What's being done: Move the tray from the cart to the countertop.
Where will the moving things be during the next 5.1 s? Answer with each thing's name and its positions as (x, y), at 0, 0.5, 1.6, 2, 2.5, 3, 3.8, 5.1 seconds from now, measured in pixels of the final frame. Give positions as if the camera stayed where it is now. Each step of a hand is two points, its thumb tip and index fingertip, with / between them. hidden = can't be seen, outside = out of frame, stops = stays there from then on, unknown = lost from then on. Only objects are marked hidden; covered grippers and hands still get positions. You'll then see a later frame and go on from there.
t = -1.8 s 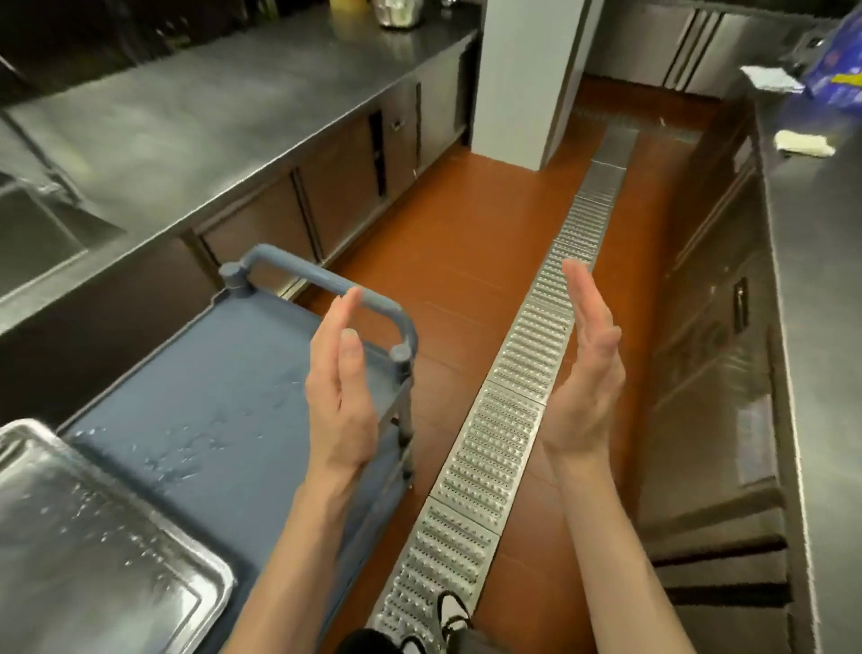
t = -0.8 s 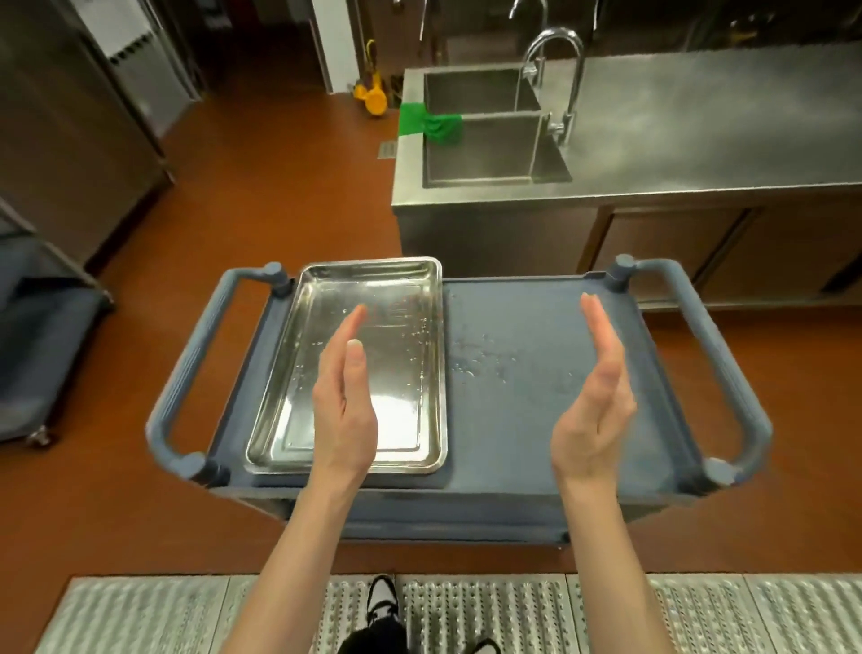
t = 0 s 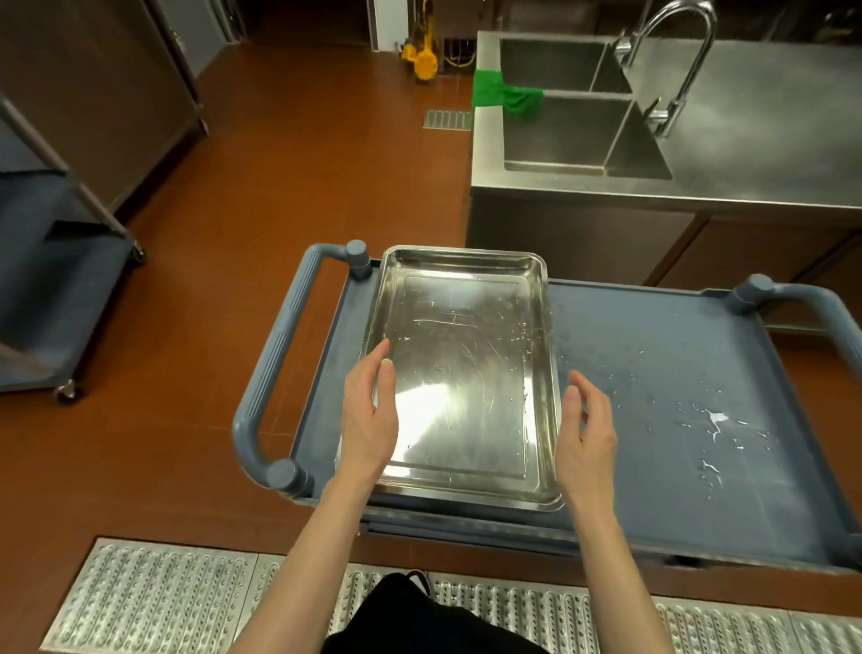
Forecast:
stainless steel tray: (458, 367) (457, 367) (456, 368) (462, 360) (542, 349) (704, 421) outside hidden
left hand: (387, 363)/(389, 341) (360, 408)/(350, 387) (356, 412)/(349, 403) (355, 394)/(351, 394) (413, 368)/(410, 364) (543, 412)/(541, 403) outside unknown
right hand: (574, 393)/(572, 373) (543, 430)/(559, 415) (552, 437)/(563, 451) (575, 421)/(567, 465) (669, 447)/(646, 500) outside/(827, 650) outside unknown

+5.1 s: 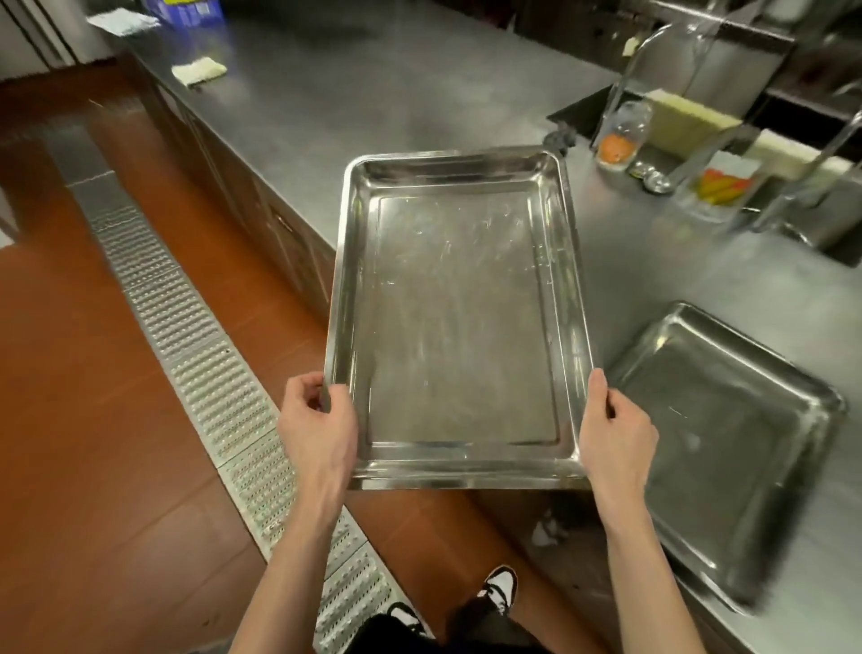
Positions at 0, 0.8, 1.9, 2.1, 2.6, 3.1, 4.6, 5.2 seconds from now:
stainless steel tray: (459, 317) (718, 356) (755, 428) (746, 433) (729, 429) (718, 431) (759, 435) (759, 435)
left hand: (335, 387)/(332, 377) (561, 365)/(563, 358) (607, 414)/(608, 406) (604, 408)/(605, 396) (598, 413)/(594, 390) (595, 414)/(590, 391) (650, 341)/(651, 327) (520, 286)/(521, 259)
right hand: (601, 372)/(595, 428) (847, 471)/(818, 520) (838, 560)/(836, 608) (824, 559)/(818, 604) (807, 556)/(798, 593) (789, 561)/(789, 568) outside (799, 316)/(739, 275)

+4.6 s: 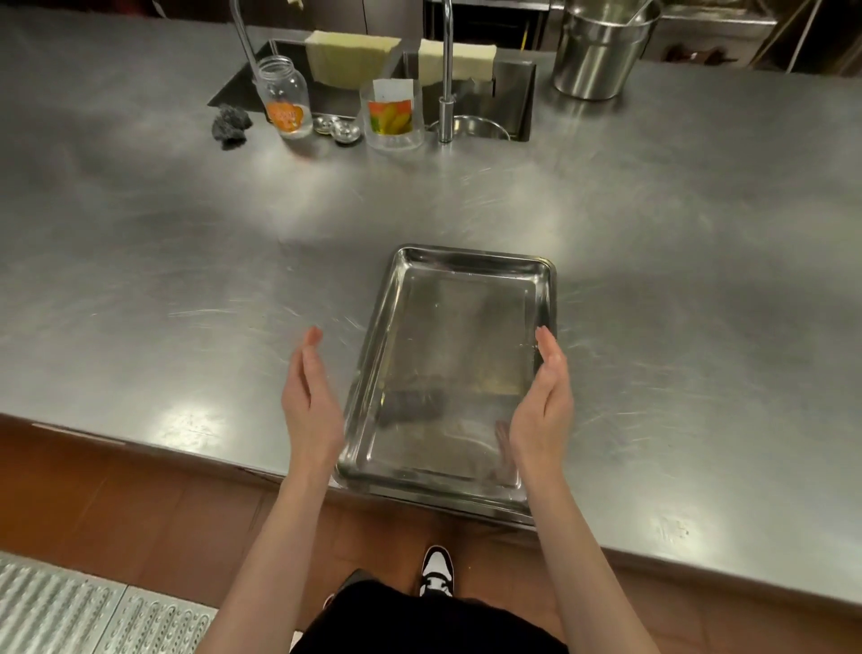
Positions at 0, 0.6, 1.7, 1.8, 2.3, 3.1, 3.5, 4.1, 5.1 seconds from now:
left hand: (309, 351)/(316, 327) outside/(9, 390) unknown
right hand: (554, 360)/(546, 331) (308, 311)/(291, 263) unknown

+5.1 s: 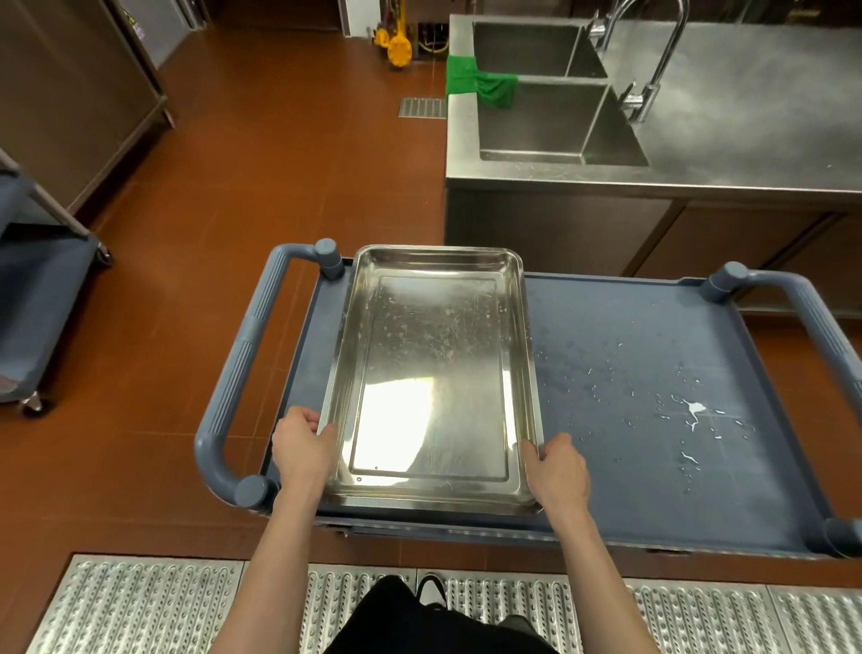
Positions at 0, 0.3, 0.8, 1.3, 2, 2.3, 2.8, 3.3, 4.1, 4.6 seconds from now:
stainless steel tray: (434, 368) (435, 370) (434, 381) (449, 371) (599, 372) (709, 418) outside outside hidden hidden
left hand: (329, 427)/(320, 422) (329, 428)/(318, 422) (321, 407)/(330, 432) (330, 403)/(341, 425) (463, 373)/(467, 390) (561, 398)/(559, 408) (787, 528)/(773, 545) outside outside unknown
right hand: (528, 440)/(543, 455) (532, 440)/(544, 452) (544, 425)/(533, 465) (569, 433)/(545, 480) (754, 491)/(700, 536) outside/(834, 634) outside outside unknown

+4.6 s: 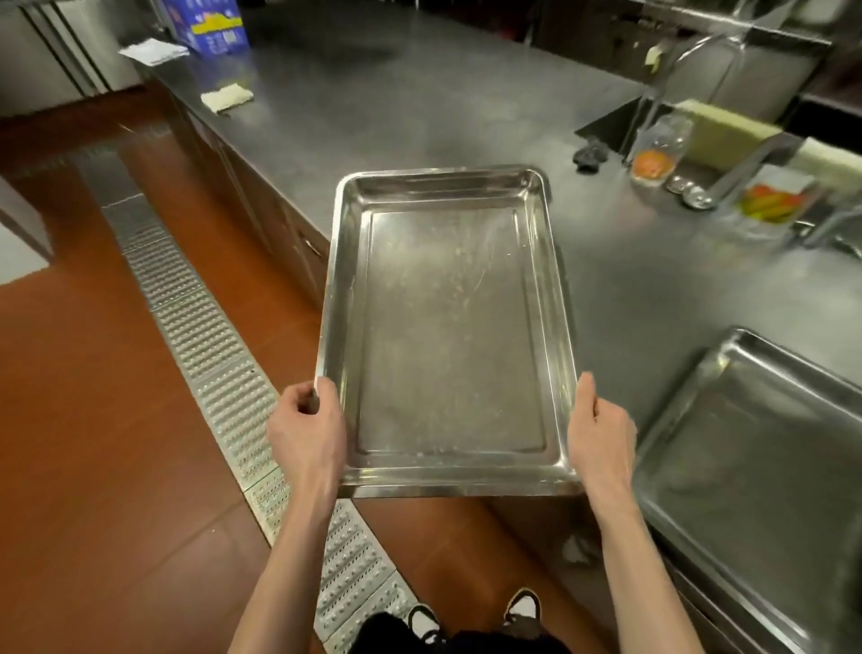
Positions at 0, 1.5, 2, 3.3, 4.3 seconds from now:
stainless steel tray: (447, 328) (843, 454) (823, 481) (791, 484) (791, 485)
left hand: (319, 381)/(334, 392) (678, 425)/(675, 420) (668, 444)/(665, 436) (656, 454)/(646, 434) (659, 453)/(649, 433)
right hand: (590, 375)/(578, 436) outside outside outside outside

